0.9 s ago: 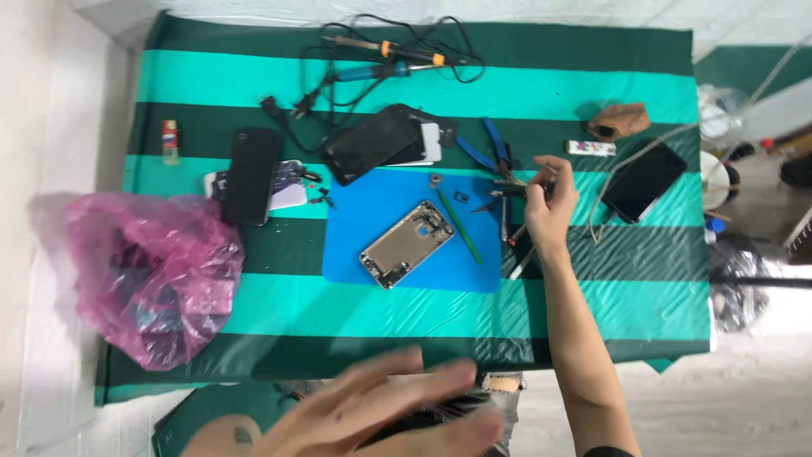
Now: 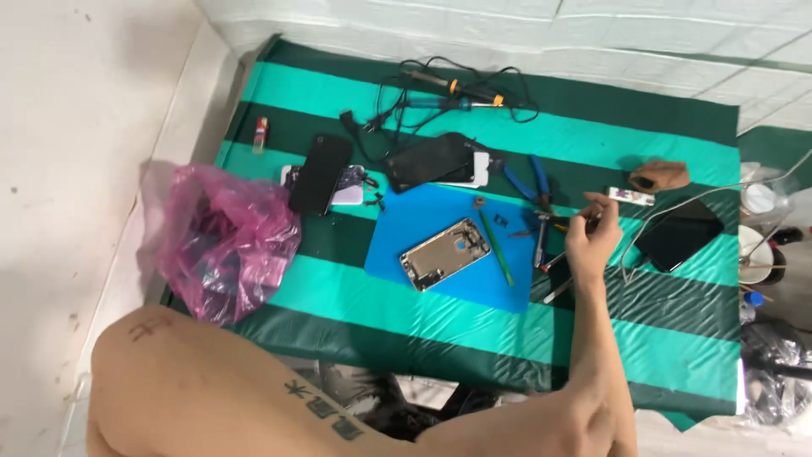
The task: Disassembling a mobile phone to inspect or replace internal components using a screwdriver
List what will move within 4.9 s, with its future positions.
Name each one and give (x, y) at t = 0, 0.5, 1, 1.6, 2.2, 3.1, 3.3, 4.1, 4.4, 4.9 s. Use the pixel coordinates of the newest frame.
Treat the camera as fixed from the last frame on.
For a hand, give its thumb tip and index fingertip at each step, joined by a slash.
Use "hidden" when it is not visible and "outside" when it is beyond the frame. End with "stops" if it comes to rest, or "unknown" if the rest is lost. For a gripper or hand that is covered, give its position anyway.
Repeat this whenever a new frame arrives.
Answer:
black smartphone with photo lock screen: (679, 235) (679, 235) (679, 235) (679, 235) (694, 225) (767, 222) (742, 213) (735, 205) (737, 204) (720, 196)
black precision screwdriver: (590, 222) (594, 211) (586, 214) (552, 225) (533, 245) stops
right hand: (583, 216)/(586, 196) (581, 207)/(585, 190) (577, 210)/(583, 195) (558, 221)/(550, 210) (696, 228)/(723, 222) (688, 224)/outside (671, 216)/(791, 235) (659, 207)/(775, 227) (661, 207)/(775, 226) (650, 207)/(685, 235)

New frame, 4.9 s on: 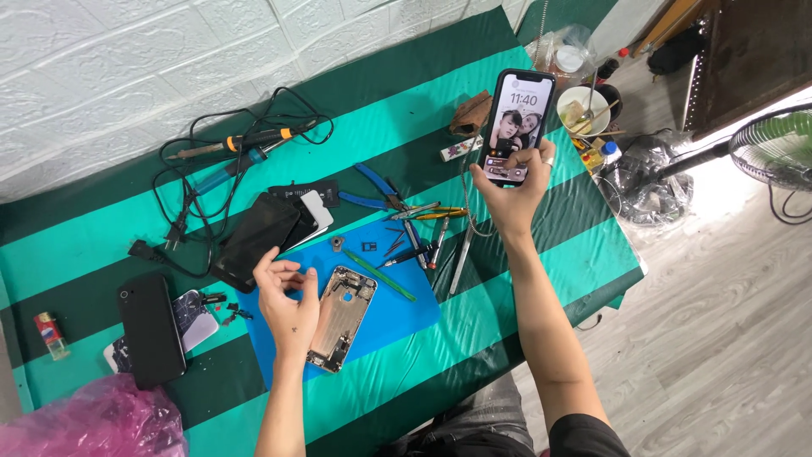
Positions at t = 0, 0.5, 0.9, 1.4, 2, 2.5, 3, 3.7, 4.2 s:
black smartphone with photo lock screen: (518, 127) (525, 129) (563, 136) (588, 126) (519, 169) (489, 192) stops
opened gold phone housing: (340, 317) (340, 317) (340, 317) (336, 310) (324, 304) (322, 307) (325, 303) (325, 303) (318, 310)
left hand: (310, 271)/(277, 249) (315, 271)/(286, 249) (314, 289)/(308, 283) (359, 331)/(318, 286) (343, 327)/(322, 271) (325, 284)/(324, 278) (328, 279)/(324, 285) (333, 280)/(327, 286) (323, 282)/(322, 285)
right hand: (475, 164)/(515, 173) (482, 156)/(559, 122) (532, 154)/(602, 133) (551, 138)/(625, 132) (532, 154)/(567, 134) (359, 265)/(347, 266) (363, 267)/(361, 269) (364, 267)/(366, 269) (363, 273)/(360, 271)

